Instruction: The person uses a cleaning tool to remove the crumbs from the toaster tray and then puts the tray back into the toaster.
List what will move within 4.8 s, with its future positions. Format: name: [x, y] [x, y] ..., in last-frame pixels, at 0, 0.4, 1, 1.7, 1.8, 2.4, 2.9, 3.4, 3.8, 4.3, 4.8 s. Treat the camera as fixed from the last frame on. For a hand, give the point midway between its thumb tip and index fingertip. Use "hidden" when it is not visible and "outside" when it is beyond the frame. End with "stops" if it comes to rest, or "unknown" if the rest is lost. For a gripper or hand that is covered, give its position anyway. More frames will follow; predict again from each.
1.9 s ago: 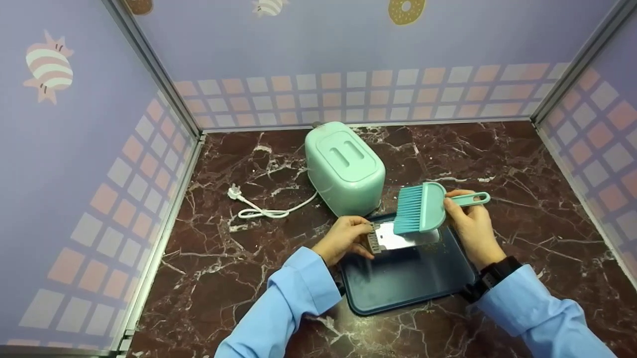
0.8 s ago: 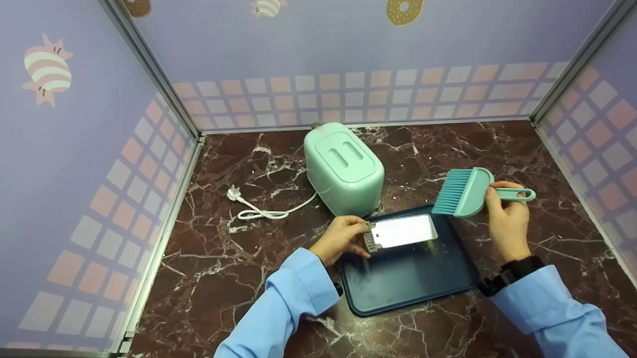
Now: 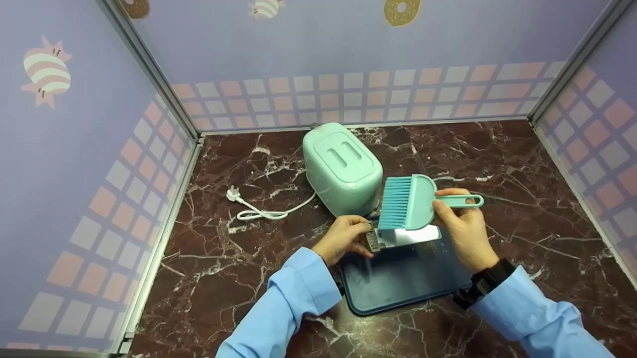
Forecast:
teal hand brush: [417, 202] [409, 211] [444, 211] [468, 205] [469, 203] [422, 207] [415, 221] [443, 218] [457, 214] [461, 210] [452, 203]
metal toaster crumb tray: [403, 237] [403, 242] [399, 232] [400, 231] [400, 230] [399, 238] [380, 234] [401, 231] stops
right hand: [433, 193] [424, 199] [459, 194] [484, 189] [484, 188] [440, 193] [430, 201] [457, 196] [472, 195] [477, 193] [468, 194]

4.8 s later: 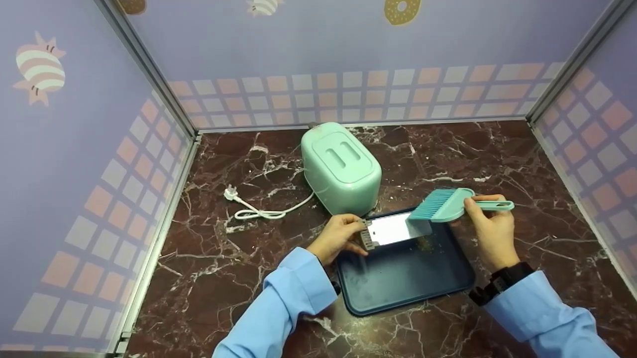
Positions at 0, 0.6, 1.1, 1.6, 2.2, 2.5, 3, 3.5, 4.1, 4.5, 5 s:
teal hand brush: [450, 205] [448, 215] [454, 222] [458, 220] [479, 201] [481, 202] [484, 201] [480, 204] stops
metal toaster crumb tray: [396, 229] [393, 227] [391, 225] [390, 223] [391, 226] [391, 226] [392, 226] [394, 225] [396, 222] [400, 217] [406, 190]
left hand: [364, 223] [362, 223] [359, 222] [359, 221] [359, 223] [359, 223] [360, 223] [361, 222] [362, 222] [367, 219] [380, 207]
right hand: [466, 196] [464, 203] [471, 207] [476, 206] [496, 199] [497, 200] [505, 204] [498, 217] [491, 227] [483, 216] [420, 214]

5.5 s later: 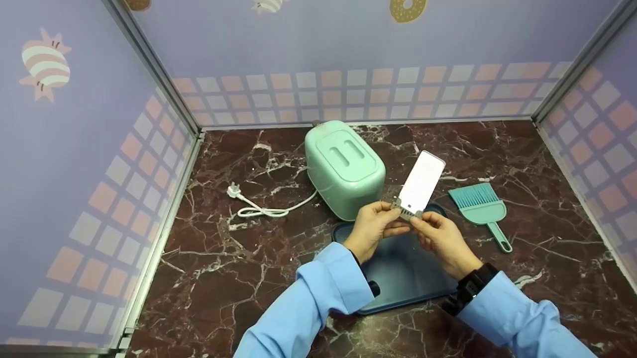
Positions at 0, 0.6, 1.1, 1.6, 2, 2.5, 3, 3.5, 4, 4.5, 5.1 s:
metal toaster crumb tray: [420, 184] [421, 180] [424, 178] [434, 182] [433, 186] [427, 193] [409, 195] [388, 200] [381, 202] stops
mint green toaster: [345, 168] [345, 168] [345, 168] [344, 167] [343, 167] [333, 165] [320, 164] stops
left hand: [398, 206] [409, 209] [404, 210] [374, 173] [370, 171] [363, 160] [353, 153] stops
right hand: [410, 217] [424, 205] [441, 197] [462, 196] [461, 196] [455, 198] [435, 193] [414, 196] [404, 198] stops

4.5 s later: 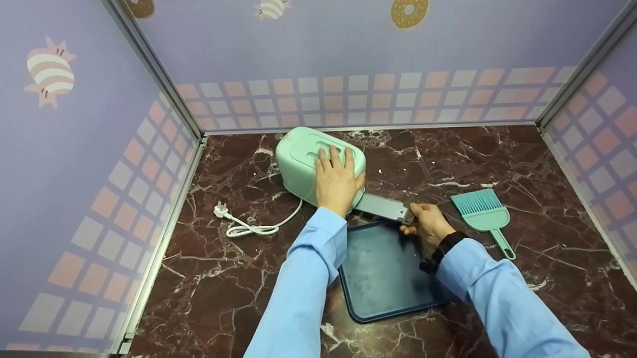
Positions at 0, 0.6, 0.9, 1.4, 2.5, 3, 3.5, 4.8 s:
metal toaster crumb tray: [381, 207] [381, 208] [380, 207] [375, 207] [369, 207] [369, 206] [364, 206] [361, 205]
right hand: [405, 203] [405, 204] [405, 205] [398, 205] [391, 209] [390, 207] [382, 203] [369, 197]

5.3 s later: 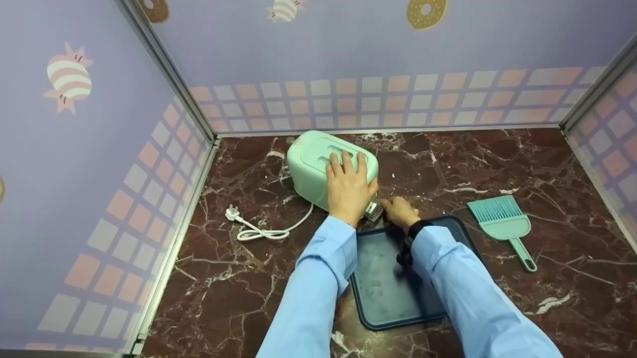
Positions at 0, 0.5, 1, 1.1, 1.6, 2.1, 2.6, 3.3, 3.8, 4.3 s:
right hand: [380, 204] [380, 205] [377, 202] [376, 202] [377, 202] [374, 201] [382, 195] [373, 202] [367, 204] [368, 204]

